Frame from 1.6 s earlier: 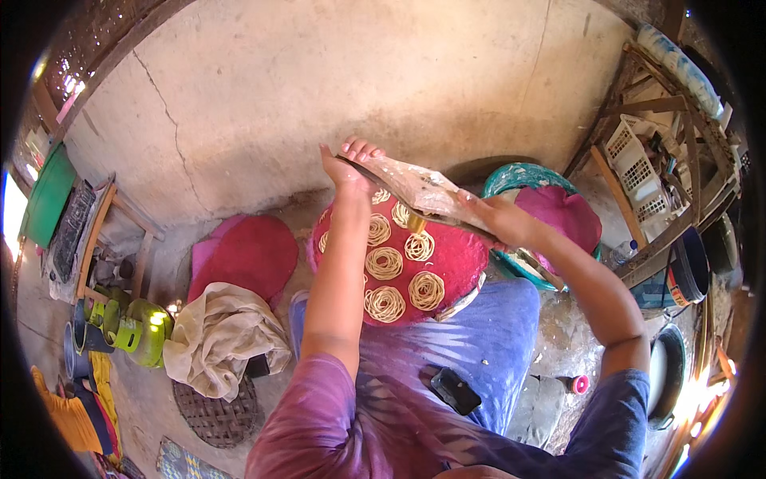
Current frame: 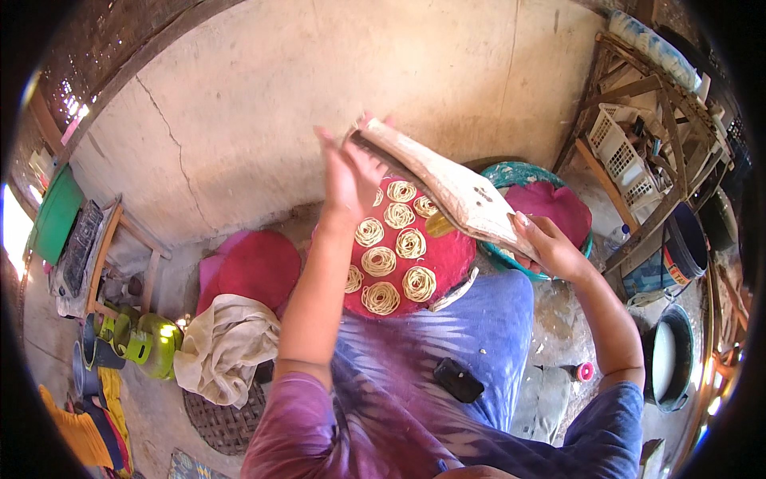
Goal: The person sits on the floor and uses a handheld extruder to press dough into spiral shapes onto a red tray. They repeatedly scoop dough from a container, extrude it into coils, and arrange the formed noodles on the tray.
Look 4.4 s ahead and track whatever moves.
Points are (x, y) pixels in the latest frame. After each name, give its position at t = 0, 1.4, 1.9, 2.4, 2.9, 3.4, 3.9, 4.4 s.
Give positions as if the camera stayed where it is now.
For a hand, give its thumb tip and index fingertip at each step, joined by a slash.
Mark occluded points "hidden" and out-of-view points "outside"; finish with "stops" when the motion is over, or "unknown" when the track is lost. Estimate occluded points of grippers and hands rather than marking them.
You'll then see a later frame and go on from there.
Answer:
wooden extruder plunger: (461, 194) (449, 209) (452, 223) (476, 231) (500, 220) (514, 230) (447, 297) (416, 360)
metal extruder with brass barrel: (445, 217) (441, 233) (443, 245) (460, 248) (482, 232) (494, 240) (486, 304) (472, 372)
left hand: (326, 131)/(374, 115) (356, 144)/(373, 164) (362, 152)/(386, 167) (430, 236)/(430, 238) (436, 269)/(440, 264) (425, 258)/(446, 243) (419, 336)/(437, 295) (421, 344)/(447, 344)
right hand: (516, 213)/(504, 244) (483, 207)/(487, 249) (489, 224)/(494, 267) (508, 243)/(495, 273) (531, 233)/(514, 270) (547, 245)/(528, 281) (506, 301)/(491, 321) (467, 326)/(471, 329)

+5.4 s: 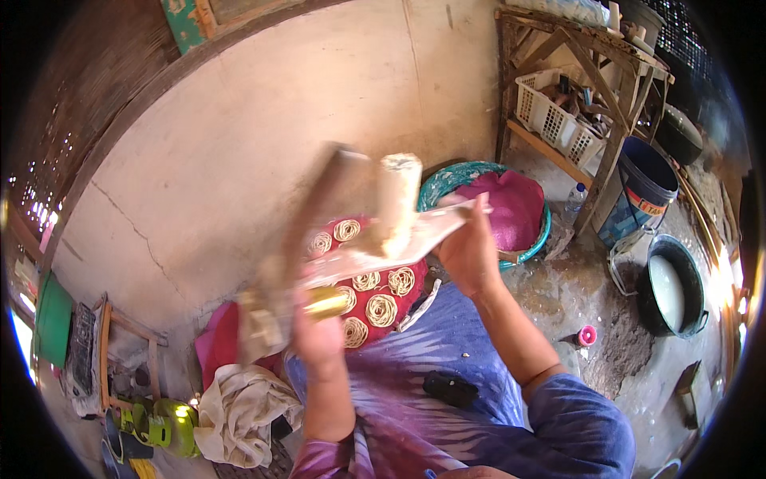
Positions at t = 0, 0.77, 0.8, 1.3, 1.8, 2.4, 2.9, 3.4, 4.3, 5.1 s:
wooden extruder plunger: (393, 239) (282, 388) (282, 387) (284, 385) (309, 418) (238, 286) (268, 287) (245, 313) (244, 330) (383, 355)
metal extruder with brass barrel: (287, 299) (216, 382) (215, 382) (216, 376) (227, 315) (316, 276) (354, 250) (328, 268) (290, 256) (277, 298)
flat dough spatula: hidden (436, 270) (435, 273) (429, 265) (482, 235) (491, 234) (385, 244) (358, 275) (361, 284) (470, 253)
misshapen dough coil: (401, 281) (400, 282) (400, 282) (400, 273) (470, 240) (458, 230) hidden hidden hidden hidden
left hand: (287, 297)/(287, 276) (228, 369)/(223, 366) (227, 369)/(223, 365) (225, 361)/(223, 357) (235, 312)/(207, 295) (306, 267)/(295, 257) (356, 249)/(338, 239) (326, 269)/(303, 262) (300, 261)/(276, 259) (287, 307)/(289, 297)
right hand: (482, 204)/(457, 211) (480, 272)/(468, 258) (477, 276)/(465, 262) (473, 268)/(462, 261) (498, 238)/(491, 233) (513, 234)/(503, 230) (440, 247)/(409, 232) (426, 269)/(386, 252) (381, 302)/(370, 284) (420, 313)/(363, 357)

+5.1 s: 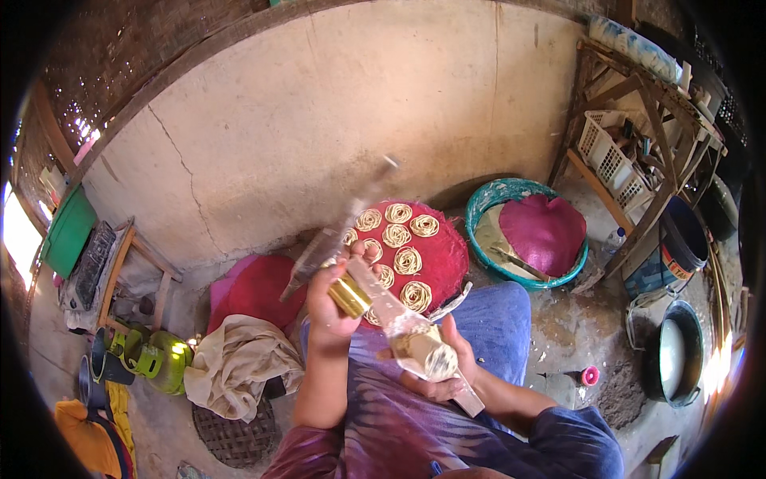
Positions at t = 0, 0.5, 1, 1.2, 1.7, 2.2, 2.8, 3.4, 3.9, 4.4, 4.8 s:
wooden extruder plunger: (413, 339) (462, 291) (475, 248) (456, 194) (438, 211) (440, 207) (475, 209) (495, 203) (467, 174) (442, 188) (440, 184)
metal extruder with brass barrel: (329, 257) (407, 328) (434, 295) (444, 256) (436, 238) (434, 233) (465, 236) (479, 227) (450, 209) (437, 214) (436, 210)
left hand: (337, 269)/(340, 260) (426, 350)/(428, 318) (422, 305)/(439, 243) (337, 139)/(412, 124) (361, 180)/(382, 174) (350, 171)/(375, 165) (437, 205)/(447, 218) (446, 279)/(436, 261) (351, 126)/(399, 111) (363, 159)/(385, 158) (358, 156)/(380, 153)
right hand: (460, 306)/(392, 336) (464, 364)/(475, 269) (537, 290)/(477, 334) (541, 236)/(490, 301) (481, 217)/(484, 260) (487, 216)/(494, 263) (518, 226)/(508, 263) (529, 232)/(519, 260) (520, 194)/(499, 233) (475, 192)/(483, 237) (475, 190)/(487, 232)

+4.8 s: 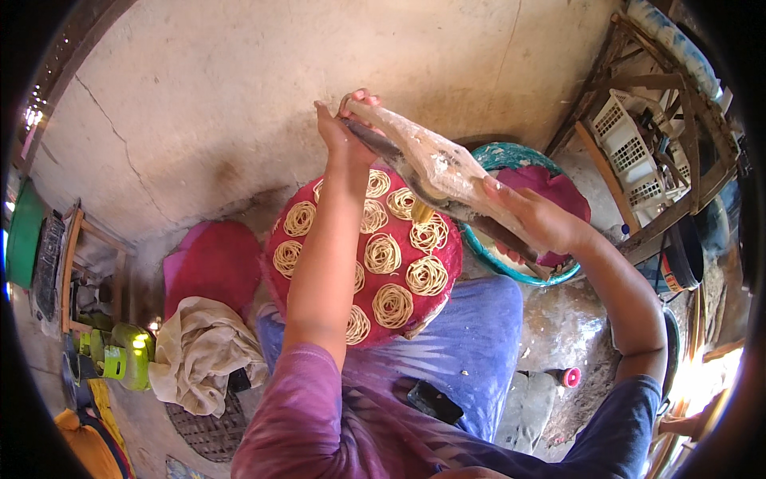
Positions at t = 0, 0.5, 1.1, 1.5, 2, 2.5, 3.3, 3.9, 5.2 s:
wooden extruder plunger: (443, 165) (499, 184) (541, 188) (561, 259) (557, 324) (539, 373) (532, 407) stops
metal extruder with brass barrel: (429, 195) (466, 201) (499, 195) (521, 246) (525, 287) (536, 335) (534, 384) stops
red tray of dough coils: (363, 255) (363, 255) (363, 255) (363, 255) (363, 255) (363, 255) (363, 255) (359, 252) (224, 301)
left hand: (321, 106)/(351, 102) (382, 124)/(421, 133) (420, 231)/(438, 210) (360, 204)/(377, 185) (242, 348)/(243, 356) (240, 302)/(244, 302) (221, 278)/(238, 290) (277, 291)/(286, 280) (208, 345)/(210, 326)
right hand: (493, 179)/(497, 235) (528, 198)/(517, 241) (555, 214)/(531, 245) (564, 287)/(531, 306) (530, 349)/(508, 331) (512, 387)/(543, 361) (516, 341)/(510, 336) (462, 287)/(454, 281) (476, 272)/(463, 270)

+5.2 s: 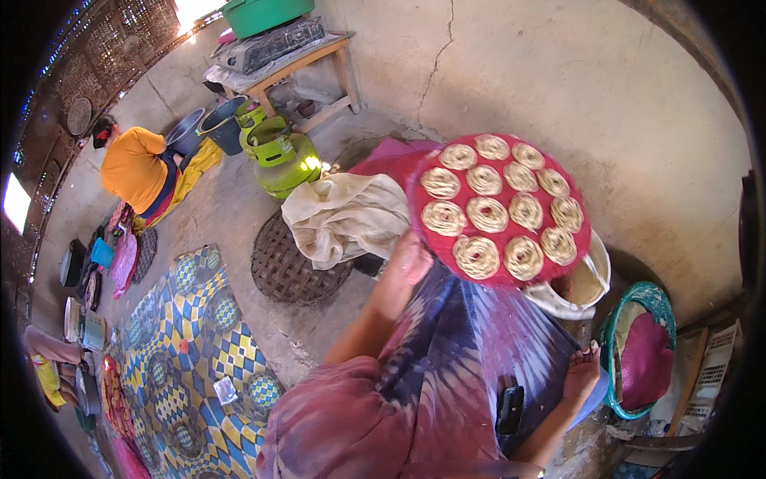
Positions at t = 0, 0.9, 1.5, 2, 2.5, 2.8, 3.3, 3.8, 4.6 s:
red tray of dough coils: (499, 210) (468, 259) (472, 259) (463, 260) (464, 260) (467, 221) (520, 168) (681, 339) (657, 371)
left hand: (422, 220)/(434, 211) (387, 255)/(399, 255) (391, 249)/(388, 254) (380, 254)/(382, 256) (374, 256)/(378, 257) (352, 227)/(355, 224) (299, 156)/(322, 147) (396, 183)/(412, 185) (458, 213)/(461, 211)
right hand: (600, 352)/(595, 343) (540, 288)/(529, 288) (550, 294)/(546, 295) (554, 297)/(549, 297) (520, 291)/(512, 284) (530, 260)/(522, 261) (610, 219)/(600, 221) (677, 405)/(680, 397) (640, 418)/(639, 416)

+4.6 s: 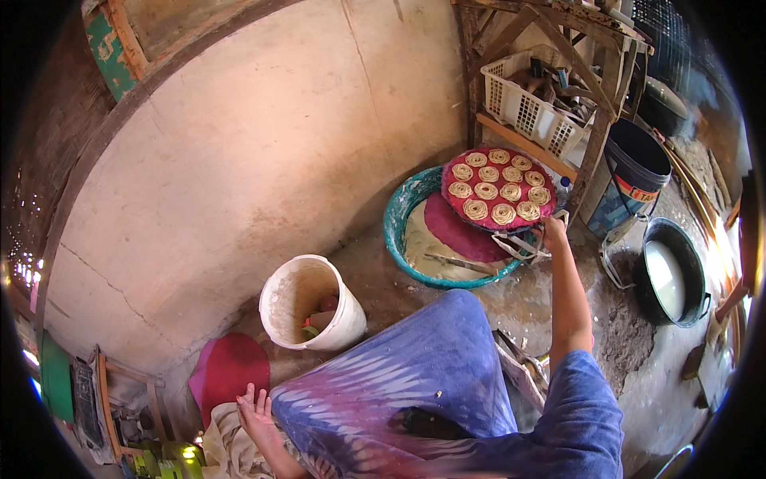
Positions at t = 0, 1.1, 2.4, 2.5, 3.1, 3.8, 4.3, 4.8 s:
round woven bamboo rack: outside outside outside outside (319, 317) (327, 312) (332, 305) (333, 307)
cream cloth: (239, 445) (239, 445) (239, 445) (239, 445) (239, 445) outside outside outside
left hand: (237, 401)/(241, 390) (274, 426)/(281, 425) unknown
right hand: (542, 214)/(539, 215) (430, 279)/(425, 284) (395, 311)/(384, 294) (399, 305)/(390, 287) (423, 278)/(423, 273) (425, 279)/(421, 275) (430, 281)/(427, 270) (434, 284)/(430, 276)

